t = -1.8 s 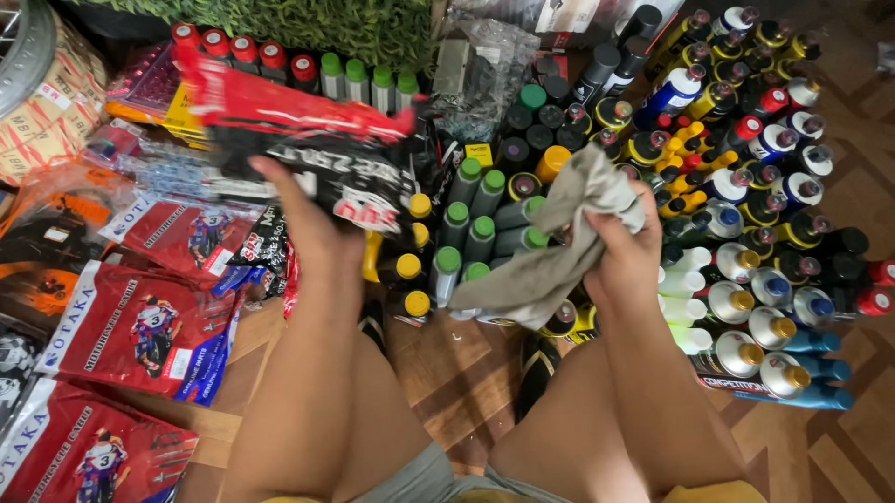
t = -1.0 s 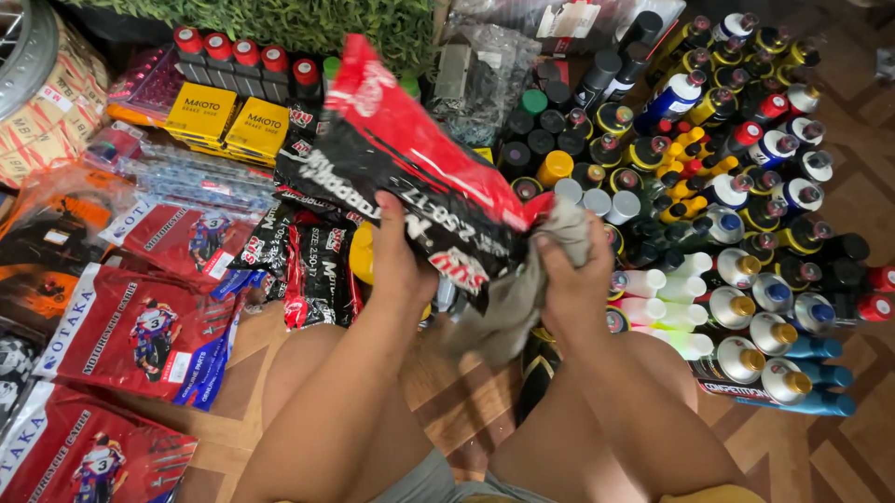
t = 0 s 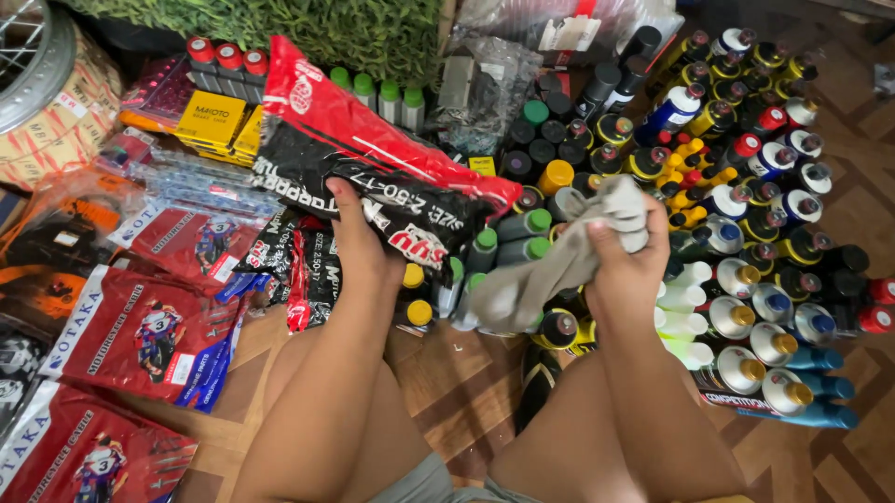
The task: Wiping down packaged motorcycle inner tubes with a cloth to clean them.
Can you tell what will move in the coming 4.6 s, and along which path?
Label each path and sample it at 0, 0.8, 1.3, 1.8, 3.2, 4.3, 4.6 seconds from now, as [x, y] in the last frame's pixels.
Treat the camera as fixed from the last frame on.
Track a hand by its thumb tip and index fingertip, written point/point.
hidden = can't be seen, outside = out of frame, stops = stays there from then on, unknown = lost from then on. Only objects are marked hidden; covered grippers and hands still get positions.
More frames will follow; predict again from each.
grey cloth: [566, 254] [539, 253] [493, 292] [553, 255] [507, 253] [557, 249] [549, 237]
red and black inner tube pack (2.50-17): [378, 165] [365, 169] [388, 182] [506, 214] [469, 266] [429, 212] [483, 252]
left hand: [332, 185]/[353, 161] [336, 194]/[343, 169] [339, 198]/[359, 176] [501, 238]/[448, 181] [473, 227]/[473, 210] [375, 184]/[438, 174] [453, 207]/[471, 215]
right hand: [582, 225]/[613, 197] [545, 240]/[550, 219] [497, 275]/[502, 250] [542, 276]/[508, 225] [487, 277]/[486, 235] [527, 256]/[543, 237] [539, 247]/[519, 242]

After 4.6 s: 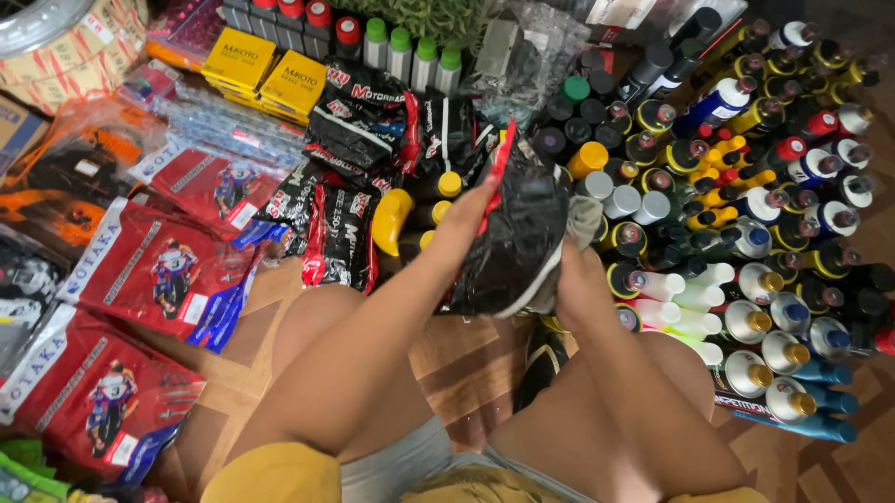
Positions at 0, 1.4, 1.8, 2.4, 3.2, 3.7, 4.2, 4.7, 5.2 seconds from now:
grey cloth: [582, 224] [597, 284] hidden hidden [526, 105] [510, 242] [558, 193] [605, 221] [641, 192]
red and black inner tube pack (2.50-17): [510, 231] [349, 131] stops
red and black inner tube pack (2.00-17): [366, 101] [366, 101] [366, 101] [372, 29] [498, 238] [425, 144] [513, 117] [525, 172] [550, 205]
left hand: [486, 180]/[502, 191] [374, 148]/[388, 127] [400, 111]/[403, 89] [386, 58]/[348, 25] [475, 109]/[521, 104] [375, 90]/[433, 70] [398, 119]/[467, 103] [515, 231]/[497, 133] [523, 262]/[531, 180]
right hand: [571, 232]/[549, 225] [620, 312]/[616, 293] unknown

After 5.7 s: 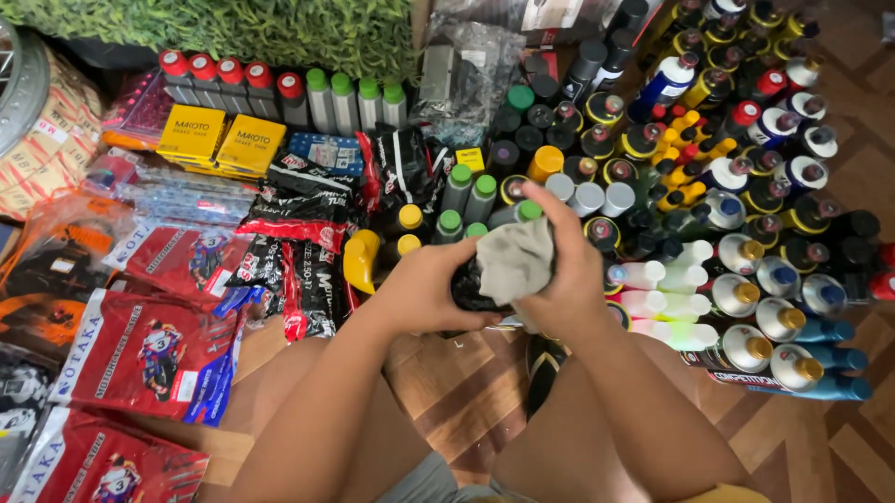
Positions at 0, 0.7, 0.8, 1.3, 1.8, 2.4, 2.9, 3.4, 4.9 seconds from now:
grey cloth: [515, 260] [699, 195] [561, 205] [465, 318] [519, 262] [636, 219] [455, 356] [527, 313] [601, 230]
red and black inner tube pack (2.00-17): [473, 279] [510, 222] [503, 222] [337, 152] [452, 181] [456, 234] [436, 199] [475, 341] [534, 186]
left hand: [497, 322]/[497, 243] [505, 272]/[477, 207] [509, 266]/[481, 204] [338, 171]/[317, 154] [418, 192]/[441, 190] [406, 198]/[474, 203] [391, 196]/[448, 193] [495, 271]/[517, 257] [500, 252]/[478, 226]
right hand: [500, 270]/[549, 191] [714, 178]/[766, 160] [576, 213]/[590, 190] [477, 292]/[470, 262] [516, 238]/[536, 212] [650, 234]/[624, 195] [442, 389]/[403, 353] [514, 260]/[544, 193] [596, 230]/[578, 215]

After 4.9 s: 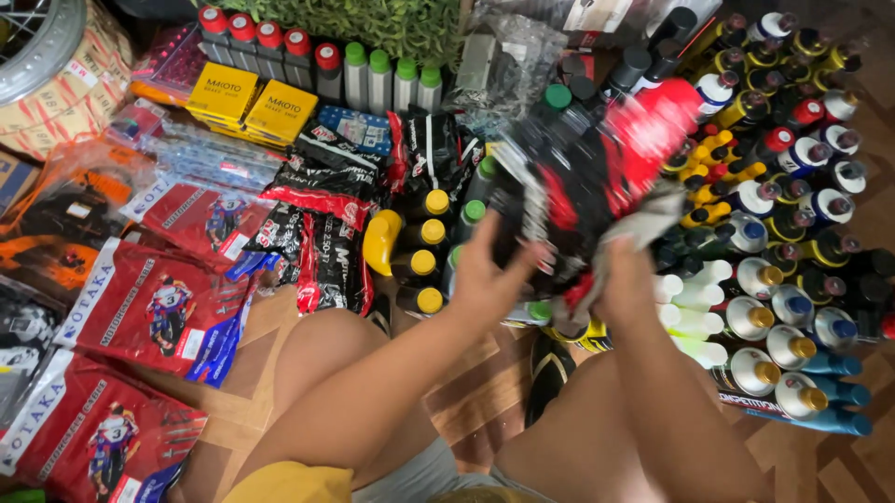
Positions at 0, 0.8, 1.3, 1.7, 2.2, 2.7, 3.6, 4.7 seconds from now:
grey cloth: [636, 235] [588, 242] [568, 262] [570, 239] [572, 255] [539, 266] [683, 215] [675, 243]
red and black inner tube pack (2.00-17): [580, 182] [411, 117] [472, 140] [514, 147] [463, 151] [456, 154] [570, 245] [359, 133]
left hand: [539, 244]/[517, 215] [411, 160]/[398, 144] [442, 177]/[444, 155] [480, 197]/[477, 185] [435, 177]/[442, 163] [432, 191]/[429, 171] [520, 254]/[516, 239] [357, 124]/[348, 139]
right hand: [632, 234]/[613, 218] [565, 239]/[587, 200] [585, 221]/[600, 201] [525, 249]/[569, 187] [568, 258]/[609, 146] [535, 243]/[550, 212] [669, 196]/[681, 182] [698, 215]/[688, 195]

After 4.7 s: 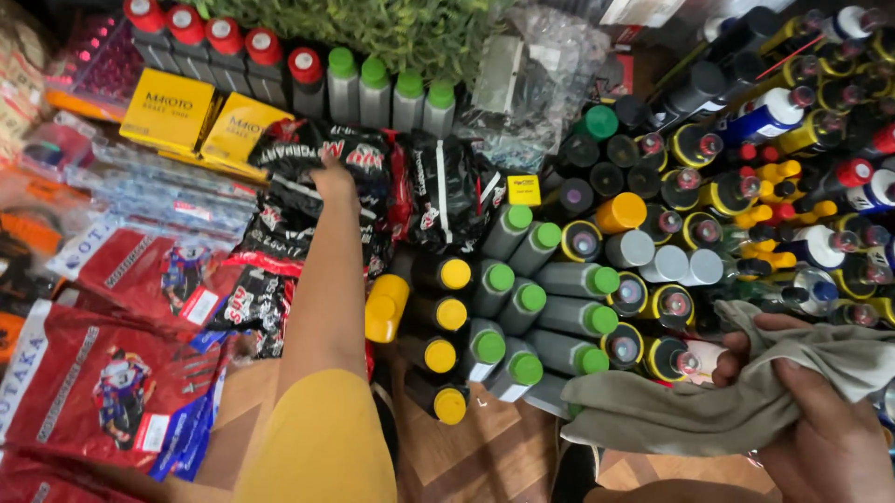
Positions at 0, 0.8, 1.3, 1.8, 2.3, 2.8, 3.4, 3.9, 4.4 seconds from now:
grey cloth: [748, 391] [724, 398] [678, 421] [709, 381] [659, 344] [732, 363] outside [684, 325] [642, 406]
red and black inner tube pack (2.00-17): [329, 161] [310, 208] stops
red and black inner tube pack (2.75-17): [436, 184] [436, 184] [436, 184] [436, 184] [428, 186] [535, 213] [529, 429] outside outside
left hand: [325, 149]/[315, 163] [596, 392]/[615, 347] [625, 396]/[679, 357] [510, 203]/[483, 173] [447, 196]/[405, 159] [454, 218]/[499, 177] [511, 361]/[528, 322] [566, 481]/[585, 397] [552, 487]/[566, 413]
right hand: [785, 364]/[766, 321] outside/[805, 359] [758, 381]/[660, 334] [830, 373]/[721, 325] [708, 372]/[668, 335] [731, 390]/[782, 323] outside/[736, 472] [700, 317]/[711, 291] [652, 416]/[667, 360]

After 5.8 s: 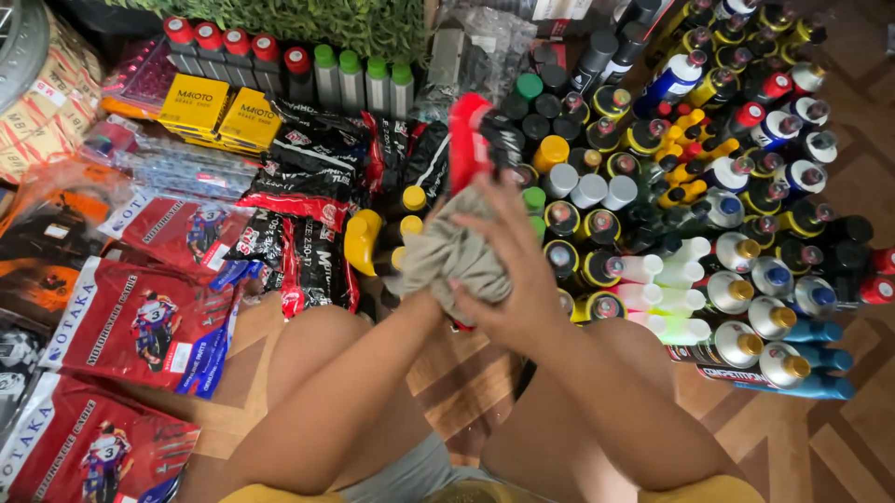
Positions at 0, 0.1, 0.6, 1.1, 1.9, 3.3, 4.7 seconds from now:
grey cloth: [454, 254] [429, 277] [529, 230] [537, 227] [554, 228] [612, 188] [431, 267]
red and black inner tube pack (2.75-17): [478, 147] [448, 146] [367, 159] [395, 174] [478, 179] [504, 265] [408, 183]
left hand: [441, 212]/[470, 203] [414, 203]/[455, 190] [328, 178]/[374, 152] [358, 202]/[386, 177] [467, 229]/[442, 170] [457, 230]/[506, 244] [385, 197]/[433, 179]
right hand: [452, 285]/[458, 217] [437, 312]/[438, 244] [539, 232]/[518, 218] [523, 235]/[513, 232] [494, 245]/[529, 209] [580, 200]/[631, 166] [432, 294]/[436, 231]

